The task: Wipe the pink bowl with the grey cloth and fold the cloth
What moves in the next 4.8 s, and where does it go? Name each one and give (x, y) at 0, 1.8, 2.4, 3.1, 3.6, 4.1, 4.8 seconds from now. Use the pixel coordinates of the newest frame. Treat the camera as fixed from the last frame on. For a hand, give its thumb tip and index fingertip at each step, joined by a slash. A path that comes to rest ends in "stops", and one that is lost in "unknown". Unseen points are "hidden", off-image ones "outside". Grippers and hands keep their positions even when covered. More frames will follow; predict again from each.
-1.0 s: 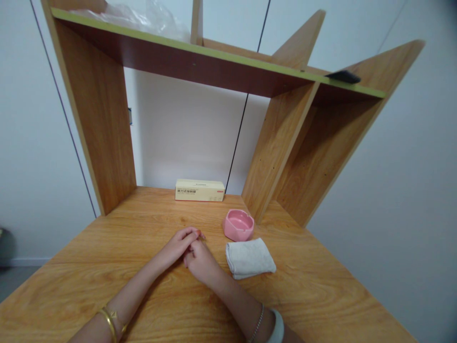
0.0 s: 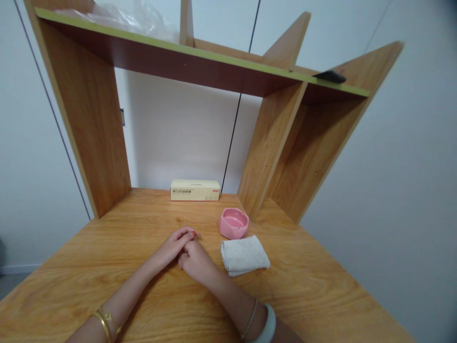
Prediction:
pink bowl: (234, 223) (139, 218) (142, 216) stops
grey cloth: (245, 255) (245, 255) (236, 250) (129, 241) (119, 250) stops
left hand: (195, 234)/(197, 238) (214, 276)/(221, 275) (222, 304)/(217, 312) unknown
right hand: (182, 256)/(170, 252) (151, 211)/(157, 213) (242, 270)/(232, 258) (87, 271)/(87, 264) (193, 228)/(192, 240) (191, 239)/(193, 248) (192, 238)/(192, 246)

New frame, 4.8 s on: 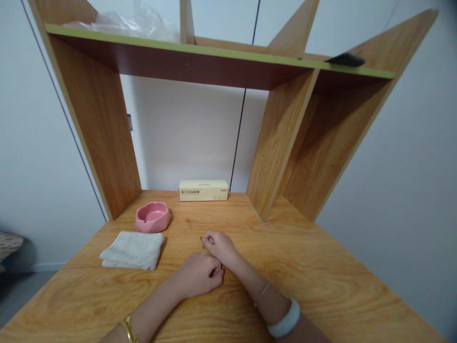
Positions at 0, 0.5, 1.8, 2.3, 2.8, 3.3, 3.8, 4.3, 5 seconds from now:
pink bowl: (153, 217) (153, 217) (153, 217) (153, 217) (153, 217) (153, 217) (154, 218) (169, 214) (205, 231)
grey cloth: (133, 251) (133, 251) (133, 251) (133, 251) (133, 251) (164, 245) (214, 237) (215, 226) (218, 227)
left hand: (217, 272)/(214, 283) (218, 271)/(214, 283) (220, 269)/(215, 282) (220, 269)/(215, 280) (201, 243)/(195, 262) (135, 205)/(142, 220) (147, 215)/(142, 218) (161, 214)/(159, 210) (200, 234)/(199, 211)
right hand: (202, 239)/(203, 247) (202, 239)/(203, 248) (203, 240)/(203, 247) (205, 241)/(202, 242) (187, 245)/(185, 243) (185, 241)/(183, 234) (219, 234)/(219, 232) (224, 214)/(223, 213) (215, 229)/(216, 218)

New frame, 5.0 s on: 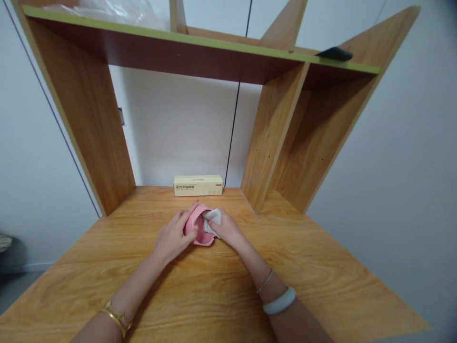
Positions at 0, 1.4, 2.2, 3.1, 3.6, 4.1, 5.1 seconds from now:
pink bowl: (199, 224) (198, 215) (197, 213) (203, 218) (197, 214) stops
grey cloth: (212, 220) (211, 225) (211, 227) (216, 226) (207, 230) (207, 229) (207, 234)
left hand: (194, 227)/(193, 205) (203, 229)/(189, 203) (202, 230)/(191, 208) (202, 234)/(192, 209) (198, 224)/(187, 202) (199, 226)/(185, 200) (201, 226)/(186, 202)
right hand: (209, 222)/(210, 212) (209, 218)/(218, 201) (211, 217)/(218, 200) (214, 216)/(225, 198) (208, 218)/(217, 202) (212, 215)/(218, 200) (208, 217)/(215, 202)

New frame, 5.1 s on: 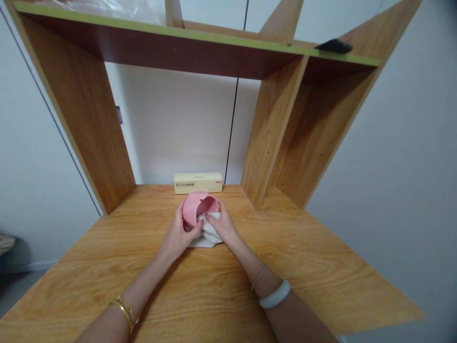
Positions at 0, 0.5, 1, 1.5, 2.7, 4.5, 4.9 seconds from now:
pink bowl: (199, 209) (198, 214) (197, 215) (203, 204) (187, 201) hidden (243, 211)
grey cloth: (208, 231) (208, 227) (209, 227) (208, 227) (199, 239) (199, 239) (195, 242)
left hand: (202, 222)/(187, 199) (200, 224)/(187, 200) (197, 224)/(188, 204) (202, 222)/(185, 197) (180, 208)/(172, 197) (191, 217)/(195, 226) (192, 219)/(194, 229)
right hand: (208, 214)/(216, 199) (212, 213)/(219, 198) (212, 215)/(219, 195) (213, 212)/(215, 200) (201, 202)/(201, 191) unknown

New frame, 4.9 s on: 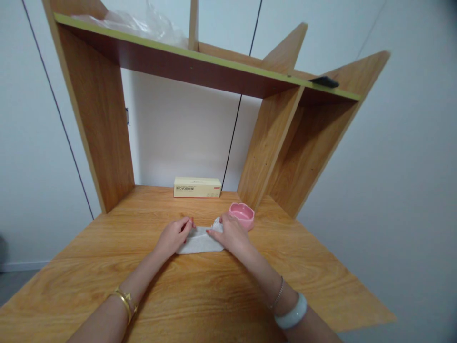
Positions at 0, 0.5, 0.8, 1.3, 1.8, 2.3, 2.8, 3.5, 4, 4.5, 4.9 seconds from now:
grey cloth: (202, 241) (211, 240) (222, 243) (240, 253) (245, 253) (255, 256) (238, 249) (211, 243) (216, 244) (236, 242) (249, 241)
left hand: (194, 222)/(194, 231) (194, 222)/(194, 233) (195, 223)/(195, 234) (203, 237)/(199, 241) (207, 235)/(204, 238) (223, 248)/(228, 243) (216, 245)/(224, 243) (195, 222)/(196, 224) (199, 229)/(203, 232) stops
right hand: (211, 229)/(220, 224) (239, 225)/(240, 225) (262, 240)/(264, 244) (284, 261)/(287, 266) (279, 256)/(287, 265) (281, 255)/(289, 252) (248, 227)/(252, 220) (215, 221)/(213, 216) (228, 240)/(232, 232) unknown

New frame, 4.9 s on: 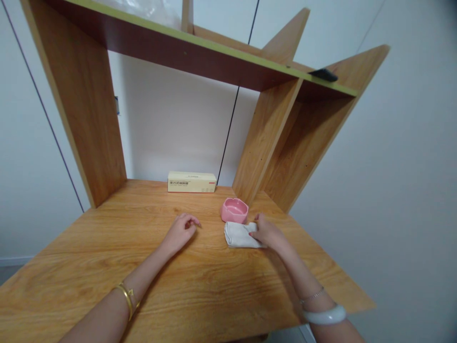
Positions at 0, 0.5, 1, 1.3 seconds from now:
left hand: (194, 226)/(199, 227) (188, 213)/(193, 214) (192, 216)/(198, 219) (191, 216)/(198, 217)
right hand: (253, 233)/(255, 221) (180, 225)/(182, 231) stops

